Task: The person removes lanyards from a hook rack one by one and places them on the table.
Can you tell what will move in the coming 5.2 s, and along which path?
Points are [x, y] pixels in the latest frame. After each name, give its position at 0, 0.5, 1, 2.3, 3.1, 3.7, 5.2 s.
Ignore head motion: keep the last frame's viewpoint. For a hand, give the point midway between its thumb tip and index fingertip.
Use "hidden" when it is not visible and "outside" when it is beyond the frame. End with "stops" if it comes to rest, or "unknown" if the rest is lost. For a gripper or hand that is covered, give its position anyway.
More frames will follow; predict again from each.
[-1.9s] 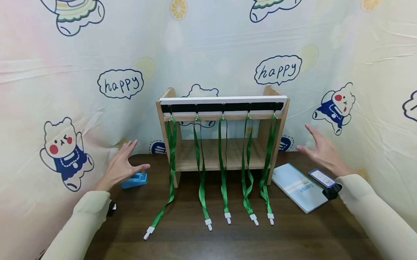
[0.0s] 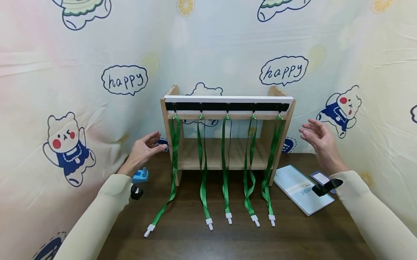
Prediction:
left hand: [156, 138] [163, 137] [164, 137] [165, 137] [166, 136] stops
right hand: [300, 125] [298, 121] [292, 120] [275, 121] [268, 123] [270, 120] [277, 121]

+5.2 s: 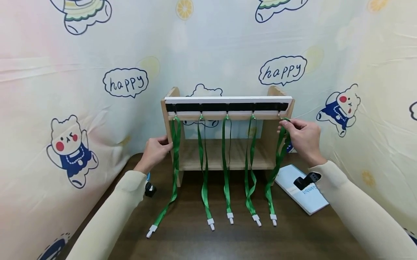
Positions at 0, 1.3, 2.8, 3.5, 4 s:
green lanyard with white clip: [274, 173] [284, 186] [280, 199] [278, 202] [278, 203]
right hand: [277, 121] [288, 145] [274, 169] [269, 176] [270, 178]

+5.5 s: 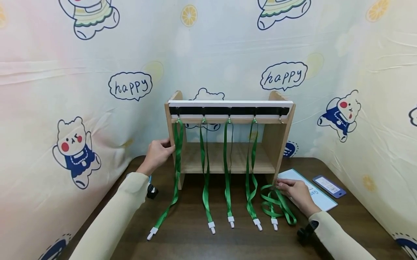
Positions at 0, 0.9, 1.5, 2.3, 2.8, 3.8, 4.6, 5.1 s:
right hand: [272, 183] [282, 168] [286, 152] [275, 128] [261, 123] [249, 124] [241, 127] [244, 125]

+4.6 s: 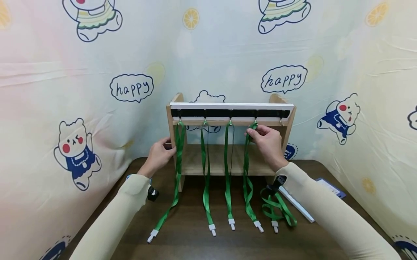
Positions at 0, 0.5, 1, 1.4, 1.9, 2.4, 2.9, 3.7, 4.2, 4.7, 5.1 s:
green lanyard with white clip: [248, 178] [246, 179] [247, 178] [247, 178] [249, 181] [250, 184] [251, 186] [253, 195] [252, 201] [252, 206] [252, 206]
right hand: [242, 129] [245, 126] [245, 126] [246, 127] [251, 136] [255, 143] [257, 150] [257, 165] [255, 171] [251, 177] [245, 181]

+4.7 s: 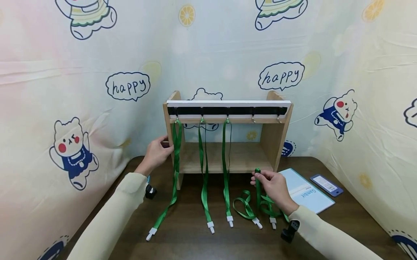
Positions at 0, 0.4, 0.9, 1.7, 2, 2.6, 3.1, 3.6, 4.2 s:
right hand: [248, 174] [242, 179] [240, 183] [239, 186] [240, 186] [240, 182] [242, 175] [248, 150] [252, 127]

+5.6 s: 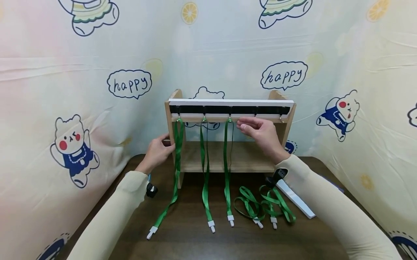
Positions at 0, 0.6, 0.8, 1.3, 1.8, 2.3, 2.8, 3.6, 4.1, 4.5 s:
green lanyard with white clip: [227, 173] [227, 173] [226, 173] [225, 173] [223, 173] [224, 173] [222, 174] [224, 178] [227, 182] [228, 189]
right hand: [234, 122] [226, 124] [225, 124] [219, 125] [217, 125] [218, 123] [218, 123] [223, 135] [228, 146] [227, 160]

